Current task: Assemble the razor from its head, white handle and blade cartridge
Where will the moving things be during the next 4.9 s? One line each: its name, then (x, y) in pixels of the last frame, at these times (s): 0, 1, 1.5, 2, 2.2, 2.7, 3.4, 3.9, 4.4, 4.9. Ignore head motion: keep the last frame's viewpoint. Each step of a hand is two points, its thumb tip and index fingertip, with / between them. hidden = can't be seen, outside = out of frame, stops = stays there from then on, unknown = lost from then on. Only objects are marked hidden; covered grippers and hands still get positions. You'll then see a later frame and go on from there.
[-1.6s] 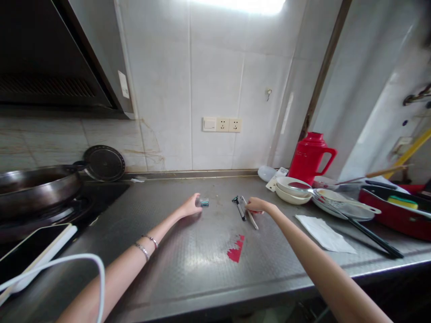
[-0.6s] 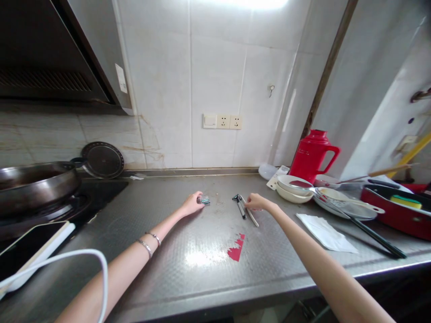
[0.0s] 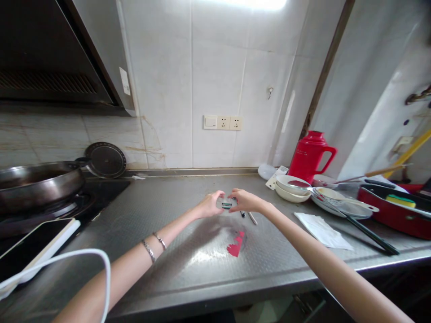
black and silver razor: (242, 214) (242, 214) (242, 214) (242, 214) (242, 214) (242, 214) (242, 214) (242, 214) (242, 214) (236, 202)
teal blade cartridge in clear packaging: (226, 204) (256, 204) stops
left hand: (225, 211)/(227, 196) (187, 197)/(188, 193) (166, 192)/(169, 192) (176, 199)/(175, 207) stops
right hand: (230, 213)/(226, 200) (259, 209)/(255, 200) (258, 205)/(252, 195) (214, 198)/(220, 204) (211, 201)/(215, 208) (211, 201)/(215, 208) (211, 202)/(215, 208) (218, 196)/(222, 204) (234, 208)/(238, 209) (237, 208)/(239, 210)

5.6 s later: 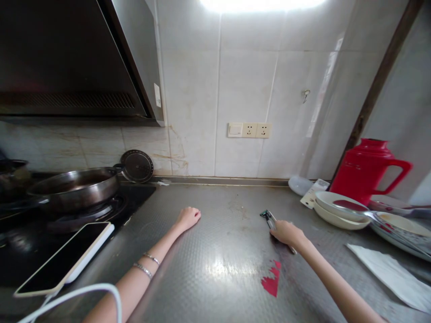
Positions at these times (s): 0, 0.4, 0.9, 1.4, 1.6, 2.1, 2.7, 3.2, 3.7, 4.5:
black and silver razor: (270, 223) (271, 224) (245, 221) (231, 231) (220, 231) (215, 223) (212, 226) (211, 225) (209, 222) (210, 217)
curved white handle: (291, 248) (291, 248) (291, 248) (291, 248) (291, 248) (291, 248) (286, 238) (282, 235) (223, 222) (216, 220)
left hand: (200, 213)/(198, 219) (200, 212)/(198, 219) (227, 210)/(221, 221) (225, 216)/(223, 224) (218, 217)/(217, 222) (215, 216)/(212, 219) (213, 216)/(210, 217) (214, 215)/(209, 221) stops
right hand: (274, 231)/(275, 232) (272, 229)/(275, 234) (245, 223)/(249, 227) (230, 231)/(235, 233) (245, 233)/(250, 238) (294, 237)/(299, 244) (285, 234)/(292, 243) (281, 234)/(286, 243) (228, 225)/(230, 231) (218, 227)/(222, 233)

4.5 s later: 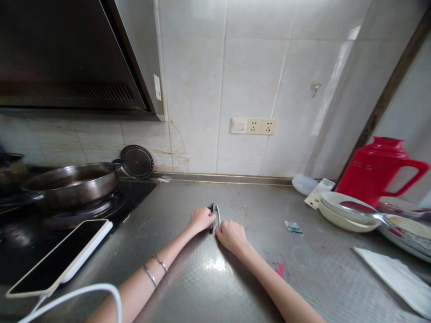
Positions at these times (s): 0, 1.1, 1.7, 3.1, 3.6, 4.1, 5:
teal blade cartridge in clear packaging: (294, 228) (294, 228) (295, 223) (237, 226) (228, 214) stops
left hand: (213, 215)/(210, 220) (212, 209)/(208, 219) (203, 193)/(198, 199) (234, 236)/(235, 219) (229, 222)/(227, 209) (227, 223)/(223, 213) (204, 201)/(202, 207)
right hand: (219, 226)/(223, 232) (293, 229)/(287, 212) (294, 228)/(288, 215) (241, 234)/(238, 220) (248, 224)/(245, 213) (251, 224)/(249, 218) (232, 222)/(227, 208)

